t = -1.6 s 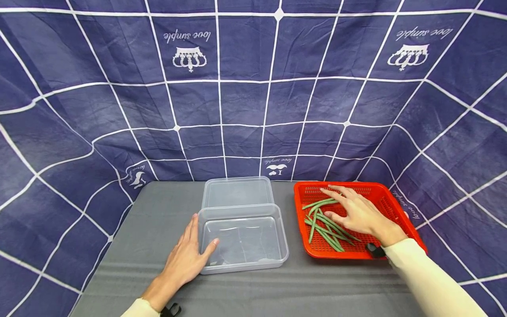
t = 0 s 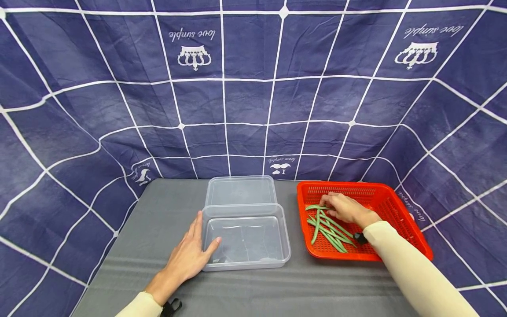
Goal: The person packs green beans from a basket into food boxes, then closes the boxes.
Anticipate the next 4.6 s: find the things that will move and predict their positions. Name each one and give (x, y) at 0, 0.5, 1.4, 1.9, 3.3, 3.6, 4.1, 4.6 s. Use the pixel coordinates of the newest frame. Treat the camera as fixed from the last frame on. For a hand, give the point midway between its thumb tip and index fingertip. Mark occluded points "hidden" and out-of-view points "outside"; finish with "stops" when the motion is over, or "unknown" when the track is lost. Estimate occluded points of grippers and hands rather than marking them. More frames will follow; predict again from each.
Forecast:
green bean: (325, 207) (325, 207) (325, 197) (305, 196) (247, 210) (244, 213) (245, 223) (245, 223)
right hand: (324, 213) (326, 211) (326, 200) (307, 199) (244, 213) (241, 214) (243, 210) (261, 201)

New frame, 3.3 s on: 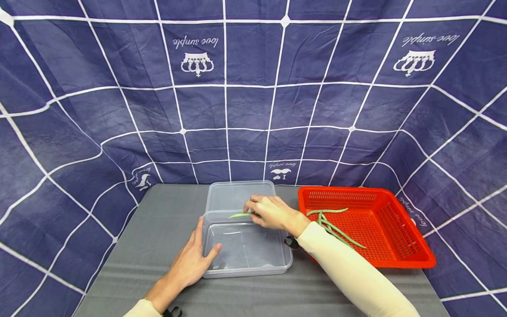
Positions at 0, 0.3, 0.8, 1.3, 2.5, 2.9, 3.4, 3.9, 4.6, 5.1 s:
green bean: (248, 215) (245, 218) (247, 228) stops
green bean: (320, 221) (320, 221) (320, 221) (320, 221) (320, 221) (320, 221) (318, 230) (319, 227) (322, 215) (315, 209)
right hand: (245, 217) (242, 219) (244, 215) (263, 206) (320, 222) (318, 235) (319, 235) (320, 230) (322, 218) (316, 213)

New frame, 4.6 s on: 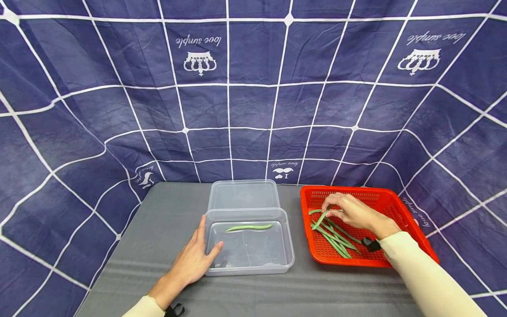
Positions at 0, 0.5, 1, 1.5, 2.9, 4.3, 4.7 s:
green bean: (324, 215) (318, 209) (306, 209) (288, 208) (255, 220) (253, 245) (253, 245)
right hand: (324, 217) (318, 212) (304, 213) (287, 211) (251, 224) (254, 224) (269, 216)

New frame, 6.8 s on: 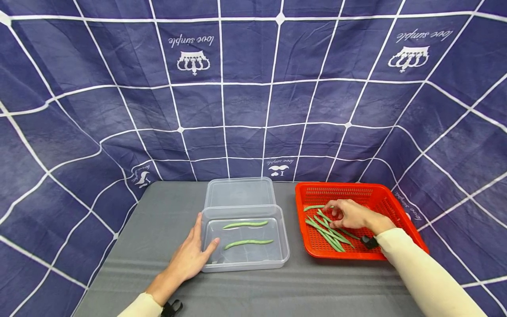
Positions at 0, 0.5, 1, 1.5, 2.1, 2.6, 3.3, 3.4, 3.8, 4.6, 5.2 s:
green bean: (337, 226) (336, 225) (336, 224) (336, 221) (333, 210) (327, 206) (315, 204) (312, 203) (301, 203) (280, 208) (267, 211)
right hand: (326, 222) (331, 224) (332, 222) (334, 218) (331, 210) (324, 208) (311, 205) (309, 205) (297, 205) (275, 210) (262, 214)

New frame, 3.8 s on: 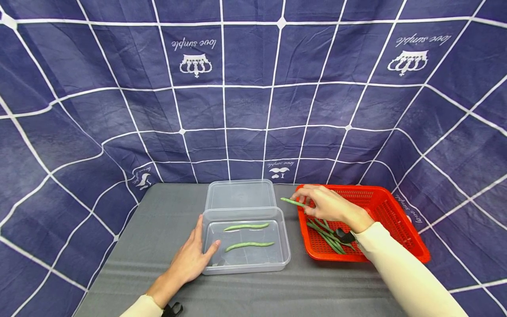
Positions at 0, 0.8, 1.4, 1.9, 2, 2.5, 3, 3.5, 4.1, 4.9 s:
green bean: (302, 205) (281, 209) (268, 213) (260, 217) (259, 217) (252, 220) (248, 224) (249, 235) stops
right hand: (298, 206) (276, 211) (263, 215) (255, 219) (253, 219) (245, 223) (241, 226) (243, 225) (253, 219) (272, 209)

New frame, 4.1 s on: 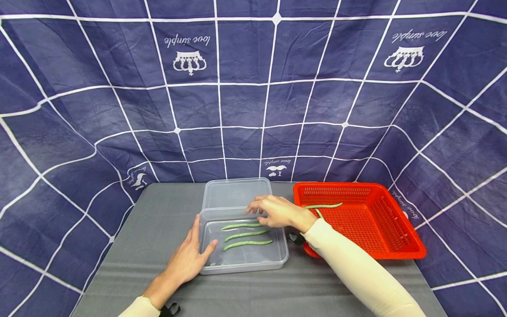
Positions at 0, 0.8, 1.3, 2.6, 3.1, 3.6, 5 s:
right hand: (250, 218) (269, 208) (293, 203) (316, 211) (317, 213) (318, 211) (320, 203)

